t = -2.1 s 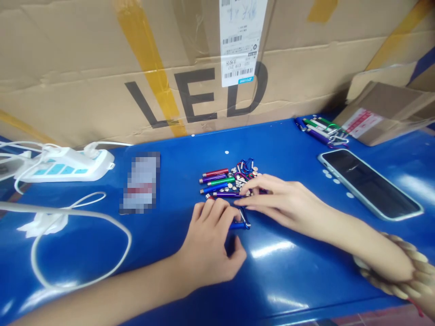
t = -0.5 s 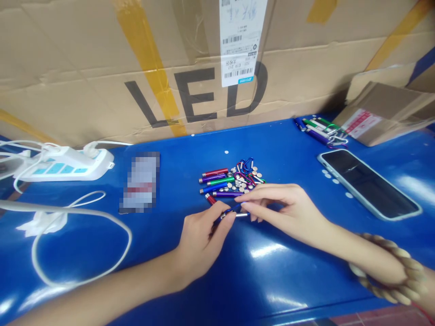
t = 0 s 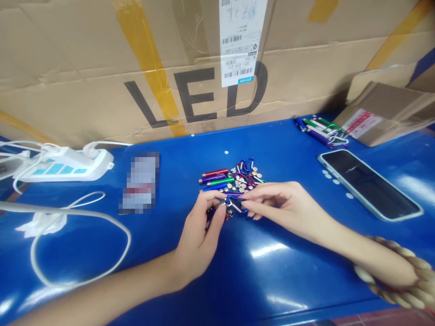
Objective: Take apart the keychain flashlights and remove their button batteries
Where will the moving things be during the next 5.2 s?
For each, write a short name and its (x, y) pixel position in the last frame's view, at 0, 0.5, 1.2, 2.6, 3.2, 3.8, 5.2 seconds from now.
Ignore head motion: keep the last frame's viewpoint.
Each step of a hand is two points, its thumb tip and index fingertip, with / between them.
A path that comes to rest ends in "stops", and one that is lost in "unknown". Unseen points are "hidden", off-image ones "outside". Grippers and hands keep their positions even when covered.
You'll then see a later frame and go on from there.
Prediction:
blue keychain flashlight: (214, 213) (220, 214) (220, 222) (219, 230) (225, 219) (219, 215) (227, 209)
blue carabiner clip: (234, 202) (241, 203) (245, 225) (240, 221) (246, 198) (249, 176) hidden
left hand: (222, 207)/(227, 200) (229, 210)/(232, 201) (235, 216)/(228, 217) (235, 222)/(221, 237) (234, 218)/(239, 209) (229, 212)/(229, 204) (229, 205)/(222, 220)
right hand: (244, 206)/(238, 201) (244, 204)/(242, 203) (244, 213)/(235, 218) (240, 224)/(236, 226) (249, 204)/(250, 215) (253, 185)/(250, 184) (264, 185)/(260, 195)

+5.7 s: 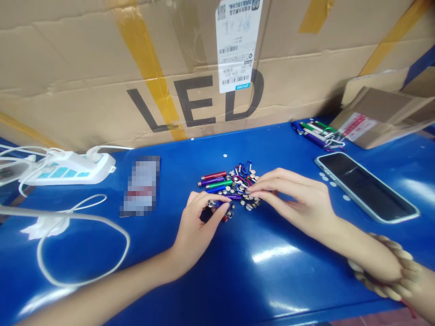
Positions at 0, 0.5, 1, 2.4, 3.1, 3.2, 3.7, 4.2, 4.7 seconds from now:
blue keychain flashlight: (207, 213) (213, 219) (229, 204) stops
blue keychain flashlight: (298, 128) (298, 128) (298, 128) (299, 129) (256, 172) stops
purple keychain flashlight: (315, 139) (315, 139) (315, 139) (315, 139) (315, 139) (314, 139) (310, 139) (262, 157) (216, 224)
left hand: (226, 203)/(230, 202) (225, 211)/(238, 215) (229, 227)/(238, 229) (229, 230)/(243, 239) (229, 231)/(243, 239) (229, 231)/(243, 239) (229, 231)/(243, 240) (231, 228)/(230, 227) (215, 220)/(215, 221)
right hand: (255, 192)/(250, 195) (252, 197)/(244, 197) (260, 185)/(258, 186) (293, 132)/(289, 129) (263, 162)/(261, 161) (280, 149)/(279, 146) (314, 144)/(317, 142) (263, 165)/(255, 154) (236, 228)/(222, 208)

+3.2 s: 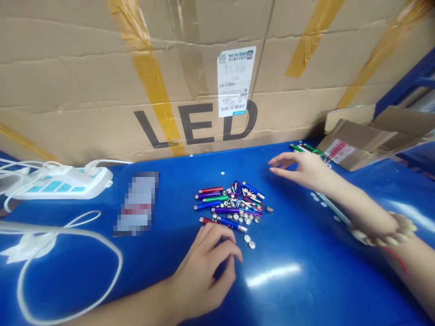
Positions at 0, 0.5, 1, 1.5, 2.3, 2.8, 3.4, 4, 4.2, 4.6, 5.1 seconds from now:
purple keychain flashlight: (303, 162) (300, 161) (257, 183) (213, 253) (210, 244) (201, 246) (207, 235) (213, 244) (211, 239) (210, 240) (206, 240)
purple carabiner clip: hidden hidden hidden (246, 245) (233, 229) (230, 237) (232, 227) (234, 232) (236, 225) (243, 245) (232, 230)
left hand: (227, 253)/(241, 263) (227, 254)/(242, 264) (230, 251)/(229, 250) (214, 242)/(214, 244) (227, 236)/(226, 236) (224, 228)/(223, 250) (221, 229)/(224, 227) (230, 238)/(232, 242) (227, 233)/(229, 227) (229, 232)/(224, 240) (226, 228)/(223, 241)
right hand: (274, 170)/(273, 166) (304, 165)/(306, 164) (259, 188)/(252, 177) (234, 251)/(221, 230) (240, 230)/(232, 223) (239, 242)/(236, 239) (237, 224)/(236, 225) (236, 230)/(234, 231) (237, 228)/(236, 228) (240, 238)/(237, 249) (244, 234)/(225, 226)

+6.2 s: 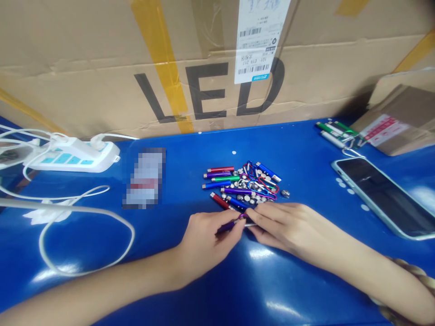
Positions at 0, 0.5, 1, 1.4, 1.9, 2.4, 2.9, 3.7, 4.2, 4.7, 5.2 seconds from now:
purple keychain flashlight: (228, 226) (227, 223) (230, 221) (233, 226) (231, 223) (233, 223) (232, 222) (231, 221) (229, 226) (227, 215) (219, 225)
purple carabiner clip: (246, 220) (247, 212) (251, 206) (257, 184) (266, 183) (266, 183) (266, 183) (266, 183) (266, 183) hidden hidden
left hand: (239, 221)/(234, 236) (241, 219)/(243, 220) (241, 220)/(245, 219) (244, 226)/(245, 221) (244, 224)/(251, 209) (245, 225)/(251, 211) (244, 222)/(253, 214) (253, 220)/(266, 229) (247, 223)/(247, 242) (244, 214)/(246, 212) (239, 214)/(245, 224)
right hand: (251, 224)/(250, 221) (256, 217)/(249, 214) (263, 214)/(247, 215) (263, 194)/(255, 188) (247, 214)/(241, 213) (251, 211)/(247, 216) (252, 209)/(248, 215) (257, 213)/(251, 219) (252, 213)/(252, 226) (274, 184)/(267, 188) (261, 202)/(254, 202)

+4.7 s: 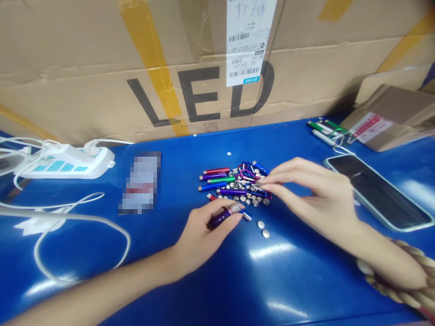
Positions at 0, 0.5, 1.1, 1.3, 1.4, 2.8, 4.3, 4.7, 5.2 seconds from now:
purple keychain flashlight: (223, 216) (216, 227) (255, 242) (256, 232) (246, 222) stops
silver keychain flashlight with carabiner: (323, 137) (323, 137) (323, 137) (323, 137) (323, 137) (287, 153) (224, 231) (223, 235) (224, 231)
left hand: (240, 214)/(242, 212) (234, 215)/(241, 225) (256, 263)/(256, 268) (249, 247)/(257, 252) (247, 244)/(258, 248) (241, 264)/(254, 272) (235, 227)/(238, 227) (234, 227)/(241, 221) (237, 225)/(232, 230)
right hand: (267, 184)/(261, 188) (256, 202)/(249, 202) (260, 236)/(270, 236) (258, 206)/(260, 207) (257, 205)/(259, 205) (303, 158)/(297, 158) (244, 219)/(235, 206) (248, 219)/(237, 212) (272, 219)/(255, 222)

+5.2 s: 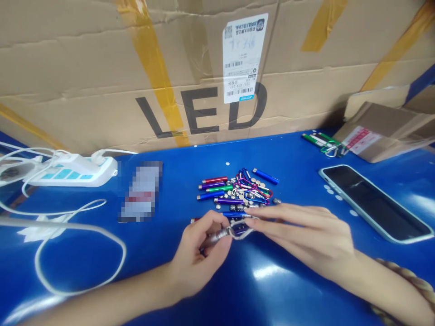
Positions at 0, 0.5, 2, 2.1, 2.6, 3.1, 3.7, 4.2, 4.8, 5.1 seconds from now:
silver keychain flashlight with carabiner: (217, 236) (217, 226) (224, 243) (222, 240) (223, 240) (226, 230) (221, 233) (225, 240) (236, 237) (237, 235)
left hand: (231, 231)/(228, 238) (228, 226)/(231, 226) (235, 241)/(229, 262) (234, 237)/(233, 251) (235, 238)/(235, 249) (228, 241)/(235, 243) (231, 236)/(233, 242) (232, 238)/(231, 252) (239, 242)/(239, 250) (238, 242)/(241, 248)
right hand: (265, 227)/(249, 229) (261, 233)/(245, 226) (244, 246)/(239, 245) (245, 242)/(240, 246) (246, 237)/(243, 241) (249, 226)/(236, 224) (247, 234)/(238, 236) (247, 241)/(235, 229) (254, 238)/(245, 239) (254, 235)/(247, 241)

